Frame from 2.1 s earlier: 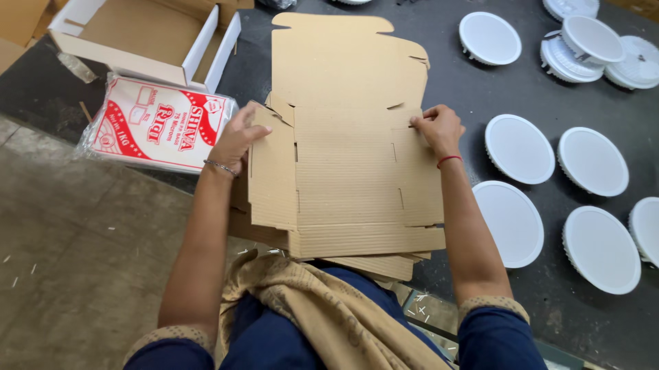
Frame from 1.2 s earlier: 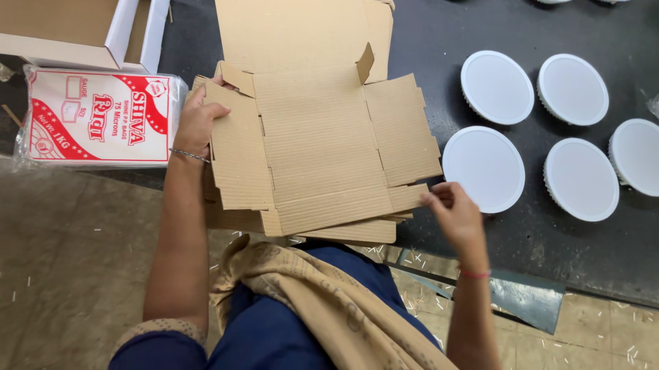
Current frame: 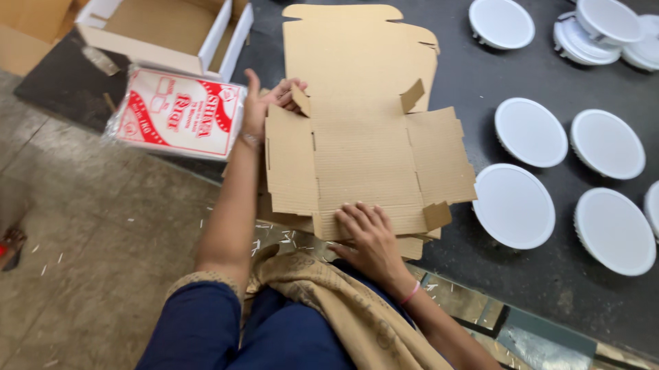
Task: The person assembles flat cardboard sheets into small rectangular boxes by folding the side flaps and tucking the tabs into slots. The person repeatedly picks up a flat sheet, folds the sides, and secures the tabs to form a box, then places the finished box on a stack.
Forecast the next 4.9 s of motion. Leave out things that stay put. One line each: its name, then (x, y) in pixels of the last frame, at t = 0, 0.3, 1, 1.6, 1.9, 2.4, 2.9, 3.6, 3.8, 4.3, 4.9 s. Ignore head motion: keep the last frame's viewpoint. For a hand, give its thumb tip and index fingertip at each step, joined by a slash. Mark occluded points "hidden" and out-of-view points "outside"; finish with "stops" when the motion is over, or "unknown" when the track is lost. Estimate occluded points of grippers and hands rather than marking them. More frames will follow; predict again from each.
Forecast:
brown and white cardboard box: (360, 139) (366, 145) (371, 140) (385, 171) (390, 173) (386, 177) (375, 160) (381, 165) (384, 164) (384, 143) (388, 137)
left hand: (243, 63)/(304, 74) (253, 67)/(313, 84) (267, 86)/(317, 95) (281, 120)/(322, 150) (286, 125)/(318, 144) (292, 134)/(333, 143) (322, 132)/(325, 133) (346, 161)/(326, 134) (353, 161)/(325, 132) (331, 157)/(313, 131) (372, 231)/(369, 207)
right hand: (332, 247)/(341, 213) (336, 246)/(339, 223) (344, 232)/(357, 236) (368, 262)/(367, 254) (387, 185)/(390, 164) (387, 288)/(380, 280) (378, 253)/(354, 230) (354, 257)/(357, 250) (359, 258)/(371, 247) (343, 240)/(370, 209) (390, 226)/(386, 207)

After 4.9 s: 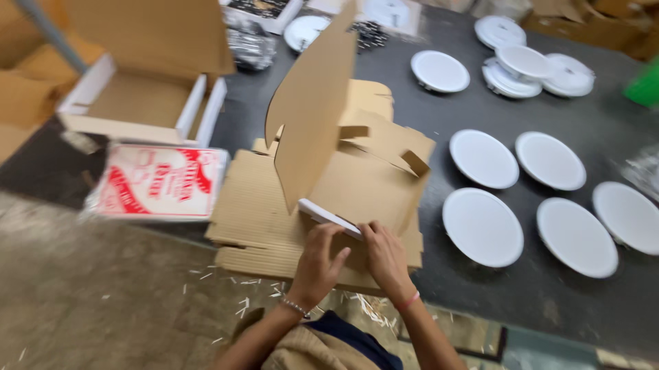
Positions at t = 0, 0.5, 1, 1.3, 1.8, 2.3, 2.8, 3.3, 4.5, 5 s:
brown and white cardboard box: (345, 164) (340, 159) (338, 166) (336, 168) (338, 161) (331, 164) (329, 162) (320, 151) (358, 175) (356, 168)
left hand: (347, 251)/(341, 229) (345, 240)/(344, 220) (344, 236)/(338, 227) (349, 240)/(339, 231) (349, 235)/(343, 224) (330, 226)/(342, 224) (254, 169)/(265, 143) (295, 221)/(298, 199) (331, 258)/(311, 238) (319, 250)/(313, 240)
right hand: (364, 244)/(357, 227) (360, 248)/(360, 234) (357, 240)/(360, 236) (398, 185)/(380, 196) (368, 229)/(368, 216) (350, 236)/(357, 234) (366, 235)/(365, 223) (366, 228)/(352, 207) (383, 240)/(366, 219) (384, 239)/(360, 222)

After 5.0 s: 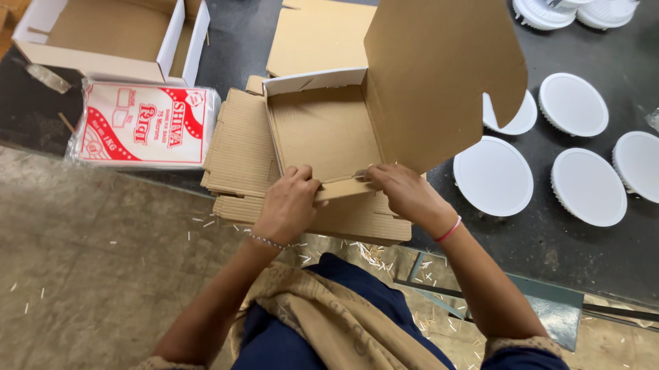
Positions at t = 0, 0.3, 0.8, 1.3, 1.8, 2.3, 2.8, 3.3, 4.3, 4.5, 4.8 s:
brown and white cardboard box: (366, 113) (366, 113) (356, 105) (353, 111) (357, 109) (354, 100) (361, 106) (252, 72) outside stops
stack of flat cardboard sheets: (257, 149) (257, 149) (257, 149) (257, 149) (257, 149) (257, 149) (257, 149) (257, 149) (257, 149) (316, 139) (317, 135)
left hand: (322, 203)/(315, 192) (322, 198)/(313, 193) (306, 168)/(296, 158) (326, 183)/(315, 176) (340, 170)/(325, 174) (346, 195)/(352, 162) (329, 188)/(332, 188) (249, 179)/(257, 175) (196, 144)/(177, 123) (212, 164)/(195, 146) (222, 168)/(198, 146)
right hand: (392, 193)/(367, 174) (394, 185)/(367, 172) (361, 141)/(347, 138) (343, 186)/(342, 166) (345, 176)/(352, 166) (382, 126)/(377, 111) (288, 121)/(294, 121) (394, 255)/(373, 244) (413, 209)/(423, 197) (381, 186)/(398, 167) (362, 222)/(356, 202)

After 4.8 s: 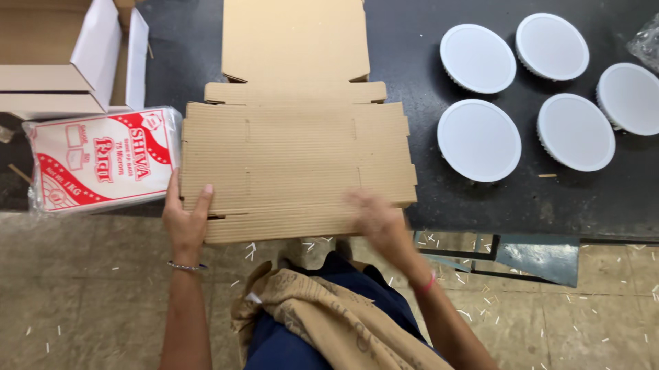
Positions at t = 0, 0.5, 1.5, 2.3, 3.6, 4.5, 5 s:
brown and white cardboard box: (299, 123) (312, 114) (324, 115) (325, 115) (321, 98) (336, 108) (329, 106)
stack of flat cardboard sheets: (299, 134) (314, 124) stops
left hand: (208, 187)/(178, 168) (232, 177)/(196, 161) (234, 166)/(209, 152) (234, 197)/(208, 179) (247, 178)/(234, 159) (337, 194)/(316, 161) (311, 160)/(308, 155)
right hand: (360, 217)/(351, 197) (411, 170)/(420, 156) (445, 156)/(439, 138) (425, 169)/(447, 154) (423, 165)/(421, 146) (354, 177)/(376, 144) (383, 140)/(366, 137)

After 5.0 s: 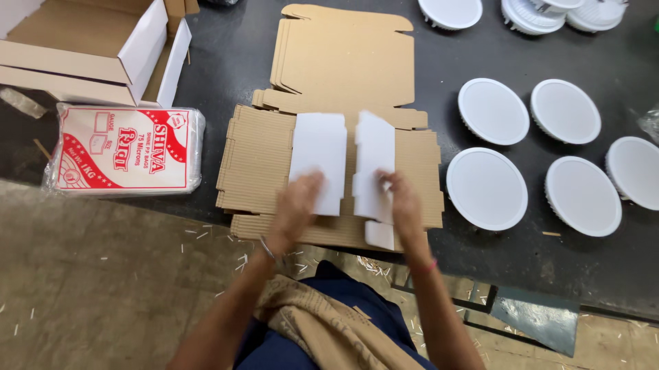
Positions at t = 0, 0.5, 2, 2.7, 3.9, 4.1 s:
brown and white cardboard box: (348, 134) (347, 139) (338, 147) (338, 146) (346, 133) (345, 125)
left hand: (321, 183)/(318, 177) (302, 108)/(299, 108) (208, 129)/(228, 120) (303, 246)/(309, 215) (272, 81)/(302, 97) (273, 98)/(293, 116)
right hand: (395, 174)/(378, 169) (395, 121)/(393, 122) (476, 160)/(446, 159) (330, 276)/(333, 252) (365, 211)/(359, 207) (366, 213)/(360, 209)

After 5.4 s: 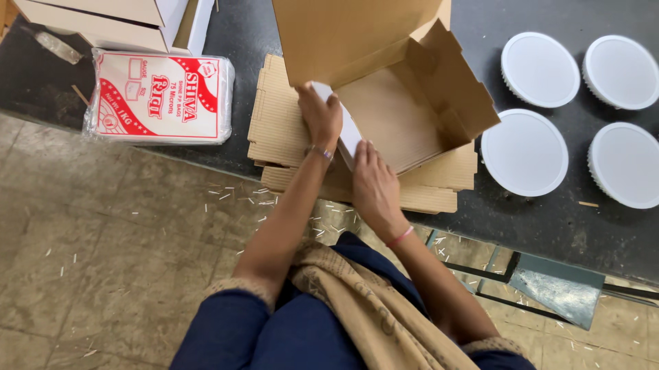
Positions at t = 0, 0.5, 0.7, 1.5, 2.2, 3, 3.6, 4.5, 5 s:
left hand: (335, 92)/(312, 79) (382, 160)/(384, 131) (377, 155)/(372, 140) (305, 85)/(315, 84) (347, 158)/(349, 158) (358, 154)/(351, 134) (370, 165)/(359, 155) (410, 195)/(407, 128) (359, 170)/(366, 169)
right hand: (365, 171)/(365, 141) (405, 168)/(402, 156) (390, 163)/(398, 155) (369, 183)/(360, 164) (427, 165)/(423, 145) (420, 137)/(406, 130) (396, 167)/(394, 142) (429, 117)/(426, 91) (342, 101)/(333, 91)

